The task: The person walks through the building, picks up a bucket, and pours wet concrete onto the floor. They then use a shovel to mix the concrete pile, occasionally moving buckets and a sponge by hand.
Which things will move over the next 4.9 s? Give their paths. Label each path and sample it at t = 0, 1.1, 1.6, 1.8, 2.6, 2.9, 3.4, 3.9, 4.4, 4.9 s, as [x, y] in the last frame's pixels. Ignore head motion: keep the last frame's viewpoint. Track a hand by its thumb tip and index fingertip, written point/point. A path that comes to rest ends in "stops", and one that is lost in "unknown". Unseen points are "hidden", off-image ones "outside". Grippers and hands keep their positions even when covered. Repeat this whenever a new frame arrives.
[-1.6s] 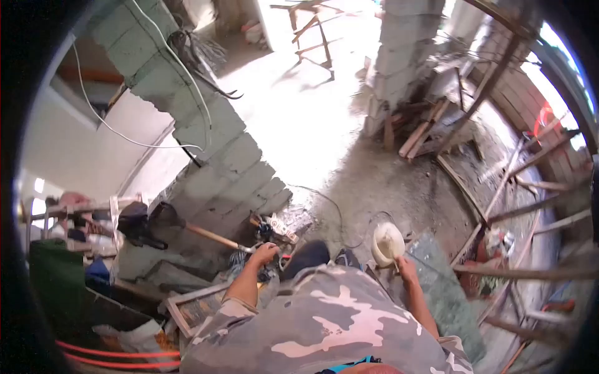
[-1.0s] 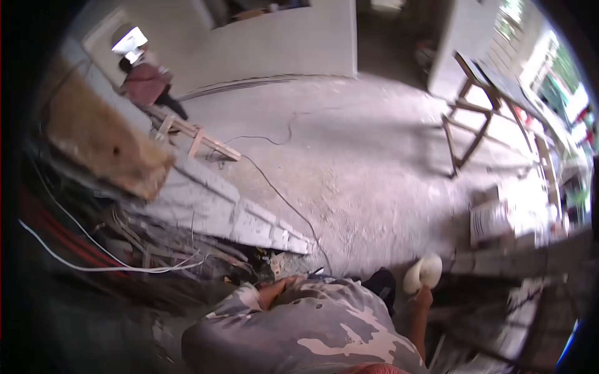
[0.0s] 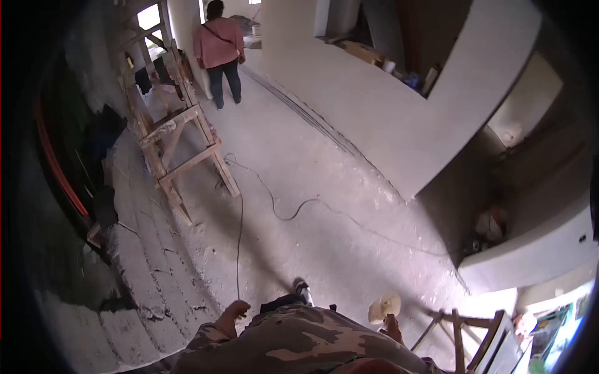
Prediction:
cream plastic dipper: [385, 308] [318, 36] [321, 25] [323, 27] hidden hidden hidden hidden hidden hidden
left hand: [251, 306]/[250, 307] [247, 129]/[246, 133] [251, 72]/[251, 75] [257, 73]/[255, 77] [261, 6]/[259, 1] [250, 14]/[250, 11] [232, 27]/[233, 27] [222, 42]/[219, 45] [238, 34]/[236, 35] [260, 25]/[257, 25]
right hand: [389, 316]/[384, 318] [330, 34]/[327, 40] [323, 22]/[324, 27] [325, 24]/[329, 28] [269, 20]/[270, 21] [248, 25]/[247, 25] [246, 36]/[248, 38] [254, 30]/[255, 31] [261, 21]/[262, 23] [284, 18]/[284, 19]

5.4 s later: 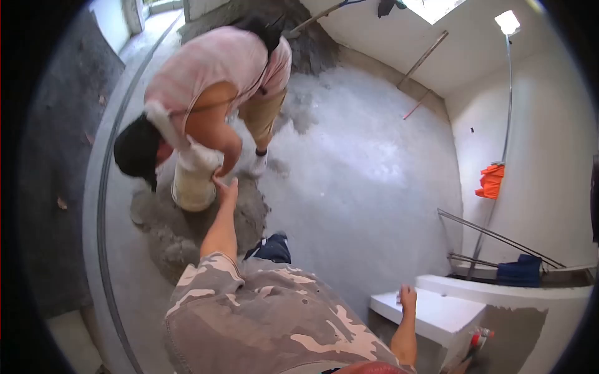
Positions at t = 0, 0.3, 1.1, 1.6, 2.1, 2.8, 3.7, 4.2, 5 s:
shovel with wooden shaft and blue grip: [316, 18] [316, 18] [316, 18] [316, 18] [301, 35] [288, 59] [288, 58] [305, 62] [298, 58]
stained off-white bucket: [194, 184] [194, 184] [194, 184] [194, 184] [194, 184] [194, 184] [229, 153] [237, 155] [236, 148]
left hand: [235, 180]/[212, 176] [232, 131]/[212, 146] [266, 136]/[261, 139] [318, 134]/[318, 137] [306, 83]/[301, 86] [271, 131]/[262, 147] [250, 140]/[248, 147] [252, 150]/[253, 156] [344, 114]/[342, 123]
right hand: [404, 285]/[401, 290] [407, 259]/[406, 265] [321, 45]/[321, 45] [338, 6]/[339, 9] [336, 13]/[335, 12] [320, 33]/[321, 31] [291, 33]/[296, 32] [312, 41]/[318, 38] [340, 25]/[340, 24]

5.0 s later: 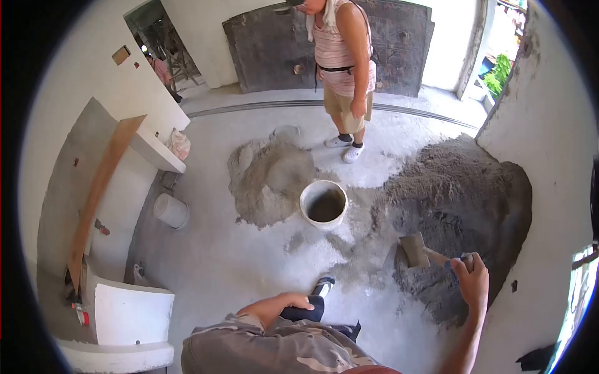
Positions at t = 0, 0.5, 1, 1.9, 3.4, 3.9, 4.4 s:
shovel with wooden shaft and blue grip: [438, 257] [440, 279] [431, 310] [409, 305] [390, 245] [385, 315] [406, 289]
left hand: [314, 309]/[306, 309] [392, 291]/[390, 291] [443, 283]/[434, 295] [430, 299]/[427, 298] [407, 214]/[402, 219] [399, 310]/[395, 311] [425, 279]/[421, 279]
right hand: [458, 261]/[468, 268] [463, 301]/[462, 305] [446, 349]/[448, 354] [400, 356]/[397, 356] [417, 302]/[422, 301] [387, 368]/[384, 368] [414, 320]/[412, 321]

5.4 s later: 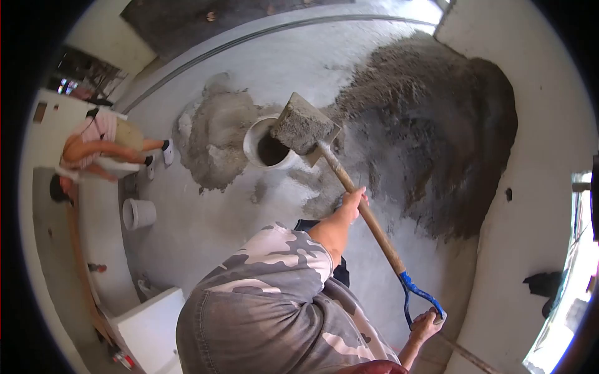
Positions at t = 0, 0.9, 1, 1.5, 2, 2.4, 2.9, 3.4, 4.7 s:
shovel with wooden shaft and blue grip: [363, 208] hidden hidden hidden hidden hidden hidden hidden [139, 309]
teal sponge: hidden hidden hidden hidden hidden [116, 347] [116, 347] [116, 345] [83, 305]
left hand: [365, 189]/[362, 193] [103, 145]/[87, 139] [95, 156]/[80, 155] [70, 229]/[69, 218] [99, 317]/[100, 327] [104, 333]/[106, 337] [114, 346]/[113, 347] [114, 345]/[115, 347] [79, 305]/[79, 306]
right hand: [433, 311]/[434, 309] [151, 205]/[158, 209] [142, 176]/[146, 178] [138, 158]/[141, 158] [132, 173]/[135, 173] [112, 215]/[114, 215] [100, 249]/[101, 248] [91, 253]/[92, 251] [125, 308]/[127, 311]

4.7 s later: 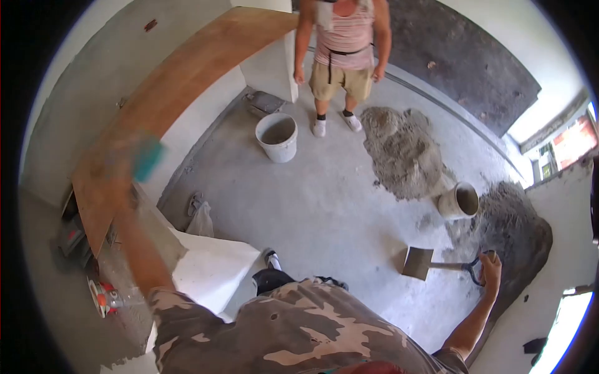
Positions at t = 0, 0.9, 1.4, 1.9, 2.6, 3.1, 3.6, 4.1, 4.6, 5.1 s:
shovel with wooden shaft and blue grip: [446, 266] [482, 277] [497, 289] [478, 298] [515, 252] [513, 240] [498, 251] [505, 226] [504, 237] [509, 245]
white plastic bucket: [277, 137] [277, 137] [277, 137] [277, 137] [277, 137] [277, 137] [412, 201] [411, 195] [423, 206] [445, 224]
teal sponge: [146, 157] [395, 229] [416, 288] [443, 259] stops
left hand: [150, 146]/[143, 147] [428, 219]/[423, 216] [451, 279]/[449, 275] [471, 300]/[466, 301] [496, 246]/[493, 249] [410, 197]/[393, 202] [405, 204]/[396, 204] [401, 193]/[395, 192] [414, 198]/[409, 196] [438, 210]/[432, 207]
right hand: [485, 255]/[486, 259] [494, 306]/[490, 311] [492, 312]/[490, 317] [488, 326]/[484, 327] [547, 279]/[545, 278] [556, 248]/[555, 249] [555, 252]/[553, 254] [551, 220]/[550, 223] [554, 229]/[553, 232] [553, 245]/[554, 245]

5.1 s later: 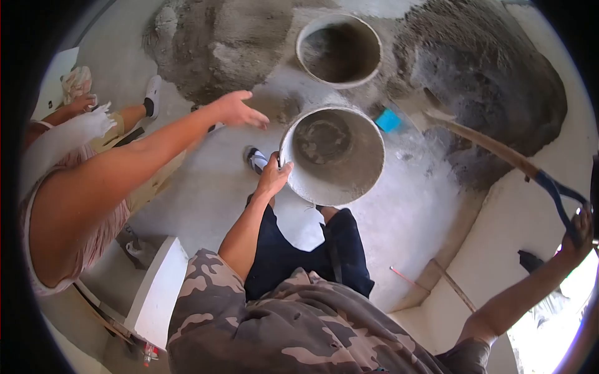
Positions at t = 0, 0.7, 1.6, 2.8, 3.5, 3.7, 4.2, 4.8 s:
shovel with wooden shaft and blue grip: [496, 148] [533, 213] [506, 156] [434, 249] [458, 204] [454, 209] [480, 207] [507, 233]
white plastic bucket: [331, 154] [493, 147] [382, 29] [403, 45] stops
left hand: [290, 163]/[282, 155] [445, 152]/[434, 131] [369, 49]/[363, 53] [428, 236]/[423, 238] [453, 188]/[449, 186] [448, 211]/[443, 207] [476, 204]/[470, 202] [500, 178]/[494, 182]
right hand: [587, 218]/[589, 209] [572, 248]/[571, 246] [572, 237]/[568, 228] [418, 338]/[417, 335] [442, 287]/[438, 290] [426, 313]/[422, 315] [443, 323]/[440, 322] [477, 334]/[477, 336]

